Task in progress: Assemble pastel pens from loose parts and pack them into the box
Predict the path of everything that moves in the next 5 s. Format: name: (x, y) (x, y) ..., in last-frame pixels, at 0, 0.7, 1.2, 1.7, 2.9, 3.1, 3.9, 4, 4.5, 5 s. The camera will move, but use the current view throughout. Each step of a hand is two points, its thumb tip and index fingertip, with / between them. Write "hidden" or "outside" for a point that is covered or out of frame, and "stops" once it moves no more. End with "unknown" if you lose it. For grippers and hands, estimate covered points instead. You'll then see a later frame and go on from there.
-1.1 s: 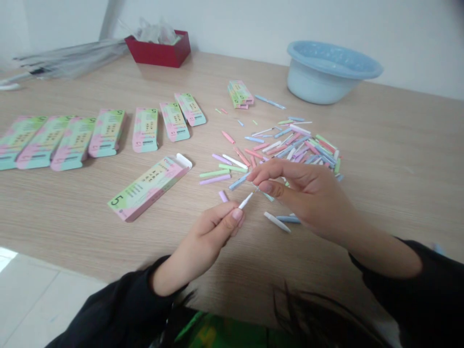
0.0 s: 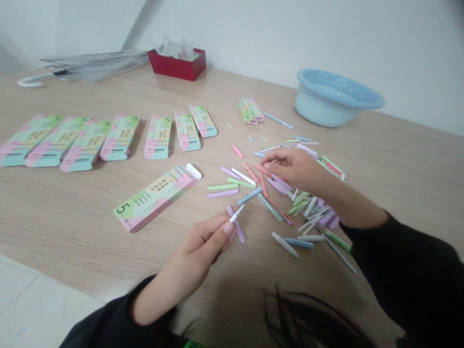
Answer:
pink pen barrel with white refill: (231, 221) (215, 214) (239, 230) (263, 264) (290, 262) (295, 266) (288, 268) (290, 264) (302, 257) (305, 259)
pink tapered pen grip: (238, 152) (234, 140) (273, 189) (289, 232) (319, 244) (327, 248) (324, 247) (324, 247) (331, 244) (331, 241)
left hand: (237, 223)/(223, 254) (219, 213)/(211, 244) (245, 231)/(234, 260) (283, 276)/(294, 268) (308, 272)/(302, 278) (310, 277)/(300, 279) (306, 256)/(302, 282) (301, 252)/(296, 281) (318, 262)/(301, 261) (310, 256)/(298, 284)
right hand: (264, 170)/(257, 167) (238, 145)/(233, 145) (264, 191)/(266, 198) (283, 243)/(288, 248) (307, 257)/(315, 250) (312, 263)/(317, 252) (313, 259)/(305, 251) (313, 259)/(306, 253) (321, 256)/(320, 255) (324, 255)/(323, 255)

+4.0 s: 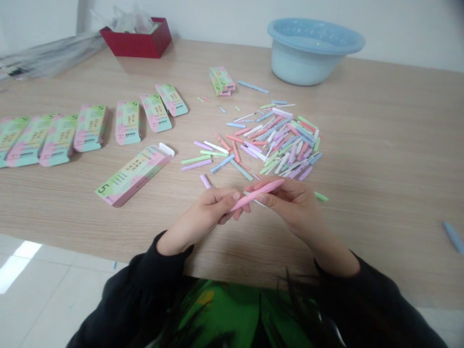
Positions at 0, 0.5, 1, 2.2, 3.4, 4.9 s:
pink pen barrel with white refill: (237, 205) (246, 198) (251, 200) (239, 204) (249, 198) hidden
open pastel pen box: (134, 175) (134, 175) (134, 175) (134, 175) (134, 175) (151, 180)
left hand: (246, 194)/(246, 218) (259, 199)/(253, 203) (257, 197)/(253, 222) (248, 194)/(245, 217) (253, 200)/(251, 218) (164, 201)/(139, 156)
right hand: (254, 197)/(251, 194) (256, 192)/(261, 193) (260, 191)/(264, 193) (253, 192)/(256, 192) (260, 189)/(262, 193) unknown

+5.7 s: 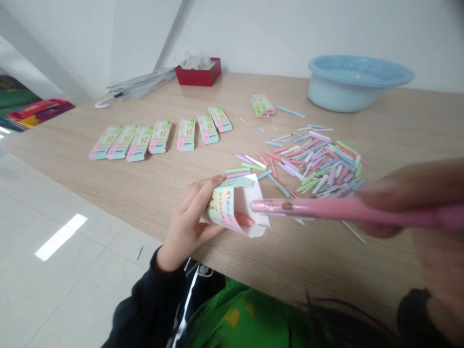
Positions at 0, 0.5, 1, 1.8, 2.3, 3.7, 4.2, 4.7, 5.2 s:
open pastel pen box: (231, 205) (234, 197) (186, 171) (177, 180) stops
purple pen barrel with clip: (250, 193) (250, 193) (250, 193) (259, 199) (289, 185) (277, 193) (248, 185) (249, 193) (248, 190)
purple pen barrel: (238, 174) (238, 174) (238, 174) (238, 174) (244, 168) (275, 212) (259, 195) (267, 187) (267, 187)
left hand: (237, 222)/(226, 180) (239, 212)/(229, 178) (192, 183)/(181, 160) (204, 173)/(204, 167) (241, 171)/(239, 178) (271, 191)/(270, 214) (248, 191)/(252, 201) (251, 200)/(257, 198) (250, 200)/(256, 194)

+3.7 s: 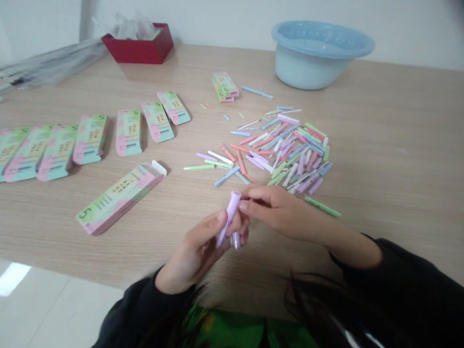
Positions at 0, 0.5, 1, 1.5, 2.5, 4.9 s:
purple pen barrel with clip: (228, 218) (202, 201) (206, 211) (206, 207) (221, 228) hidden
purple pen barrel: (236, 232) (225, 202) (236, 187) stops
left hand: (226, 209)/(229, 239) (206, 206)/(213, 216) (211, 215)/(221, 209) (211, 213)/(220, 203) (243, 231)/(247, 249) unknown
right hand: (236, 205)/(237, 218) (227, 204)/(233, 211) (267, 161)/(262, 163) (253, 169)/(260, 177) (237, 240)/(245, 242) (344, 149)/(348, 145)

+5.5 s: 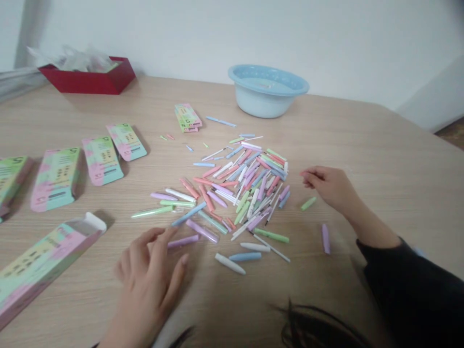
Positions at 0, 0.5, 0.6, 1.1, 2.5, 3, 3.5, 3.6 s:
blue tapered pen grip: (429, 261) (429, 261) (429, 261) (429, 261) (429, 261) (426, 256) (423, 251) (424, 249)
purple tapered pen grip: (326, 239) (326, 239) (326, 239) (311, 223) (300, 226) stops
green tapered pen grip: (309, 203) (309, 203) (309, 203) (309, 203) (299, 191) (292, 187) stops
tiny pink pen part: (304, 181) (271, 311) (277, 308) (264, 279) hidden (208, 276) hidden hidden
left hand: (183, 255)/(179, 231) (277, 304)/(264, 327) (278, 292)/(270, 295) (260, 282)/(267, 279) unknown
right hand: (303, 174)/(298, 179) (278, 312)/(272, 334) (300, 304)/(288, 296) (318, 229)/(320, 212) (300, 170)/(301, 162) (359, 194)/(388, 181) (406, 245)/(408, 227) (406, 244)/(407, 227)

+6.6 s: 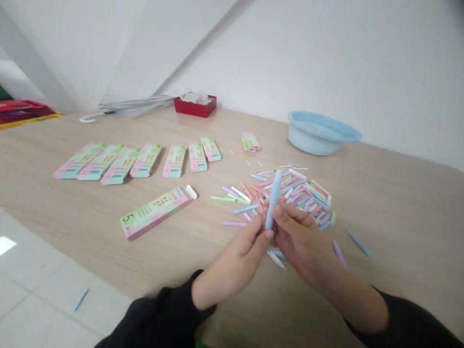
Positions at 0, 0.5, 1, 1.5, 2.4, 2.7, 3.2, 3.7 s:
blue pen barrel: (269, 222) (278, 234) (282, 244) (277, 245) (277, 266) (285, 253) stops
blue tapered pen grip: (276, 188) (298, 220) (309, 228) (316, 235) (312, 236) (313, 234) (323, 237) (318, 239)
left hand: (276, 231)/(284, 234) (286, 235)/(294, 249) (285, 244)/(289, 260) (281, 242)/(281, 261) (296, 259)/(296, 281) (292, 256)/(290, 276) (293, 258)/(292, 274) (289, 255)/(288, 273)
right hand: (271, 208)/(270, 225) (284, 236)/(273, 236) (287, 239)/(282, 233) (293, 245)/(293, 237) (299, 247)/(291, 244) (306, 241)/(286, 244) (309, 243)/(309, 239) (301, 248)/(300, 243)

